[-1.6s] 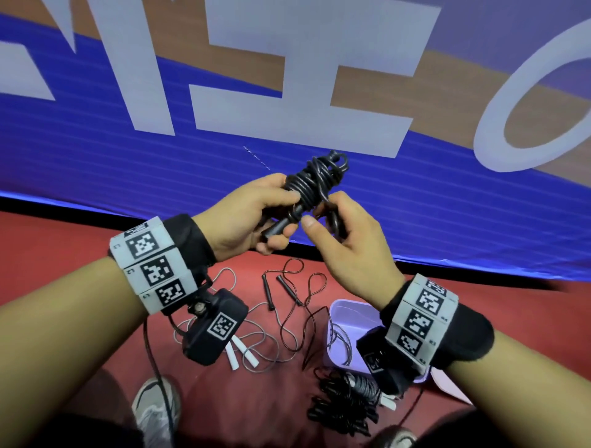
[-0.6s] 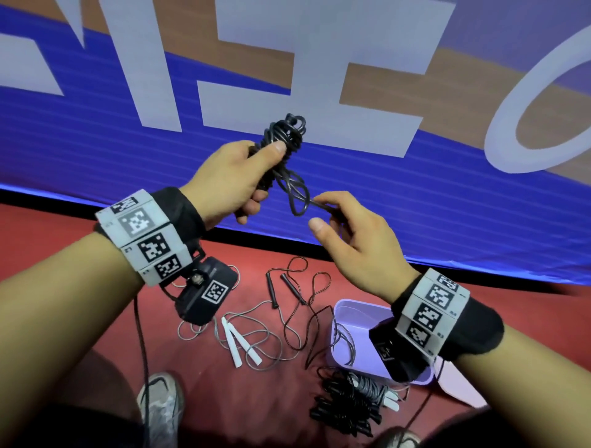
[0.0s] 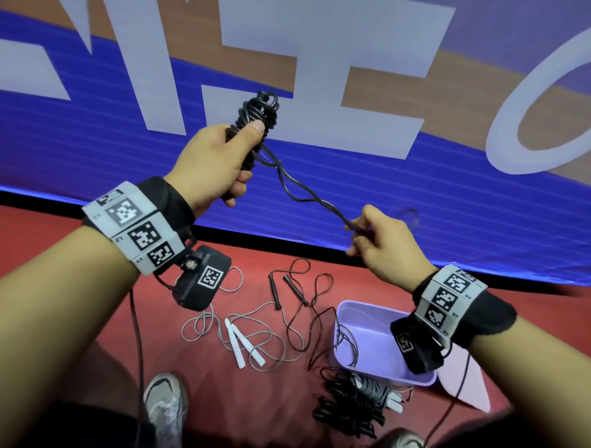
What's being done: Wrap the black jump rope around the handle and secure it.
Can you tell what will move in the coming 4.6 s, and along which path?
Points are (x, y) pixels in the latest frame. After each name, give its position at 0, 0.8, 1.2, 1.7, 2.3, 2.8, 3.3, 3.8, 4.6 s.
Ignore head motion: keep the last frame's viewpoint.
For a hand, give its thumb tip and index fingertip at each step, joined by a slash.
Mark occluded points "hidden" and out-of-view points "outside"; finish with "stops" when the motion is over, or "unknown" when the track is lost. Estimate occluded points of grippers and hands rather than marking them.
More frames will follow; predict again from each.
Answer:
black jump rope: (251, 129) (243, 130) (257, 137) (315, 190) (311, 251) (278, 175) (278, 156) (334, 277) (309, 193)
left hand: (263, 118)/(246, 148) (257, 120)/(242, 150) (268, 126)/(254, 157) (327, 167)/(313, 201) (318, 265)/(278, 264) (291, 183)/(272, 201) (272, 154)/(278, 167) (349, 260)/(317, 287) (306, 173)/(291, 189)
right hand: (359, 238)/(357, 235) (341, 240)/(336, 234) (330, 223)/(316, 225) (315, 257)/(319, 259) (333, 211)/(345, 211) (322, 226)/(320, 250) (321, 235)/(309, 211) (320, 261)/(321, 263) (325, 218)/(317, 204)

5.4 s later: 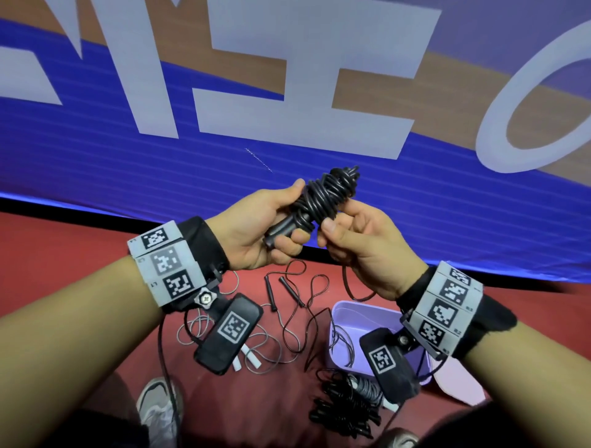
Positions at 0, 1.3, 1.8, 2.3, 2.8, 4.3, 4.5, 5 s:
black jump rope: (319, 200) (326, 186) (337, 209) (307, 230) (313, 237) (311, 233) (311, 237) (317, 242)
left hand: (306, 178)/(321, 222) (300, 184)/(319, 210) (319, 196)/(318, 213) (316, 242)/(316, 226) (305, 259)/(315, 218) (328, 262)/(319, 226) (327, 264)/(317, 226) (325, 271)/(320, 218)
right hand: (320, 222)/(314, 206) (335, 217)/(319, 203) (330, 232)/(326, 224) (308, 268)/(331, 247) (313, 273)/(324, 235) (318, 267)/(327, 249) (322, 273)/(332, 252) (330, 275)/(337, 235)

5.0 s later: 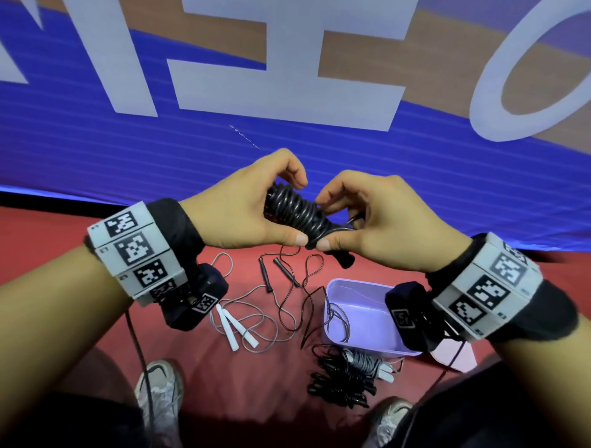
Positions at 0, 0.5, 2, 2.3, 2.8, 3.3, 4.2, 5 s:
black jump rope: (302, 215) (302, 208) (297, 188) (312, 170) (308, 170) (306, 170) (306, 167) (309, 176)
left hand: (311, 244)/(304, 190) (308, 238)/(312, 194) (313, 218)/(305, 175) (314, 193)/(305, 160) (290, 175)/(280, 169) (289, 181)/(287, 175) (311, 187)/(301, 171) (300, 189)/(305, 167)
right hand: (316, 249)/(322, 207) (322, 237)/(332, 219) (318, 192)/(330, 187) (318, 178)/(332, 169) (306, 180)/(310, 161) (305, 183)/(307, 165) (326, 175)/(320, 164) (307, 179)/(315, 167)

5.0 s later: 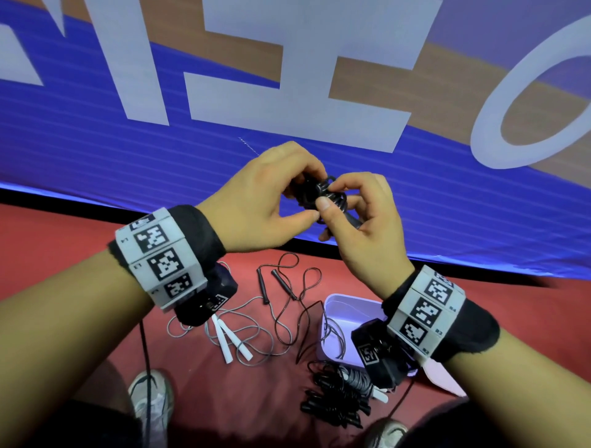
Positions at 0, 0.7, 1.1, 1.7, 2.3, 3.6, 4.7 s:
black jump rope: (322, 196) (306, 204) (312, 210) (320, 185) (346, 171) (322, 194) (344, 179)
left hand: (313, 207)/(319, 187) (295, 172)/(284, 178) (297, 176)/(285, 192) (296, 168)/(288, 193) (272, 194)/(268, 179) (294, 199)/(282, 208) (299, 195)/(291, 206)
right hand: (321, 199)/(330, 189) (323, 209)/(326, 202) (299, 237)/(326, 204) (312, 198)/(336, 192) (345, 181)/(354, 181) (332, 213)/(338, 199) (354, 196)/(346, 205)

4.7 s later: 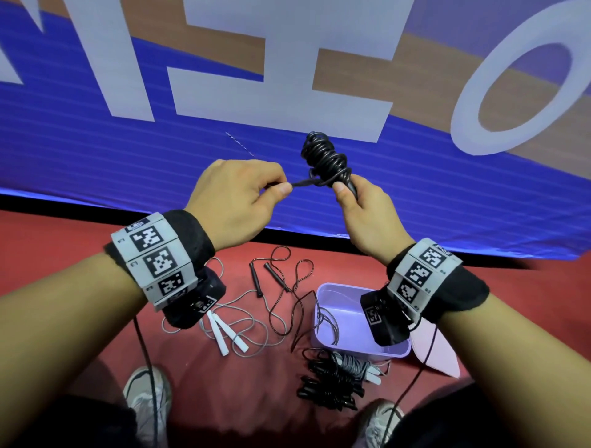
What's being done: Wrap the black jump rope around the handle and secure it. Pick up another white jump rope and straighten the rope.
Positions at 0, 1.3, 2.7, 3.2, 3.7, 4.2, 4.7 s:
black jump rope: (328, 166) (365, 346) hidden hidden hidden (338, 363) (338, 363)
white-handled jump rope with grey cord: (226, 332) (226, 332) (226, 332) (223, 318) (235, 292) (235, 247) (238, 208)
left hand: (284, 181)/(277, 193) (346, 341)/(348, 330) (225, 359)/(231, 338) (230, 345)/(226, 339) (233, 298)/(224, 280) (233, 238)/(234, 259) (245, 199)/(237, 213)
right hand: (339, 183)/(331, 192) (379, 367)/(380, 338) (245, 341)/(246, 335) (232, 349)/(233, 338) (252, 290)/(249, 289) (299, 153)/(296, 155) (250, 208)/(248, 194)

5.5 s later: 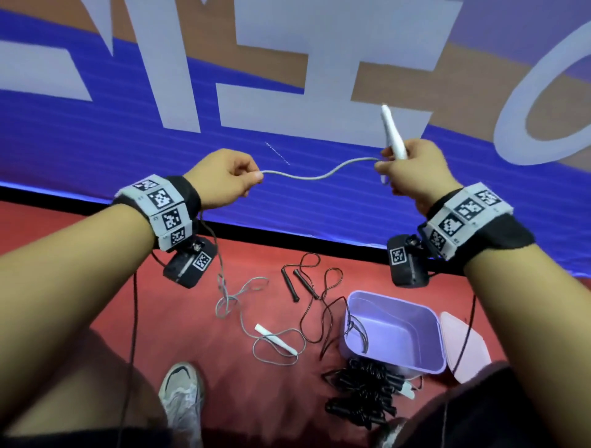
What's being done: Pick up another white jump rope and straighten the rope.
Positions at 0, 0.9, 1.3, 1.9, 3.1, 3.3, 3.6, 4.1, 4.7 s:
white-handled jump rope with grey cord: (309, 177) (361, 65) (357, 73) (381, 35) (417, 17) (403, 12) (368, 61) (391, 17) (351, 73)
left hand: (258, 172)/(255, 183) (257, 112)/(262, 133) (341, 6)/(335, 26) (316, 72)/(320, 89) (328, 63)/(334, 81) (312, 18)/(326, 35) outside/(347, 8) (313, 62)/(308, 83) (335, 34)/(333, 55)
right hand: (378, 164)/(381, 158) (476, 20)/(480, 28) (396, 33)/(396, 26) outside outside outside (385, 22)/(378, 11) outside (351, 44)/(347, 44)

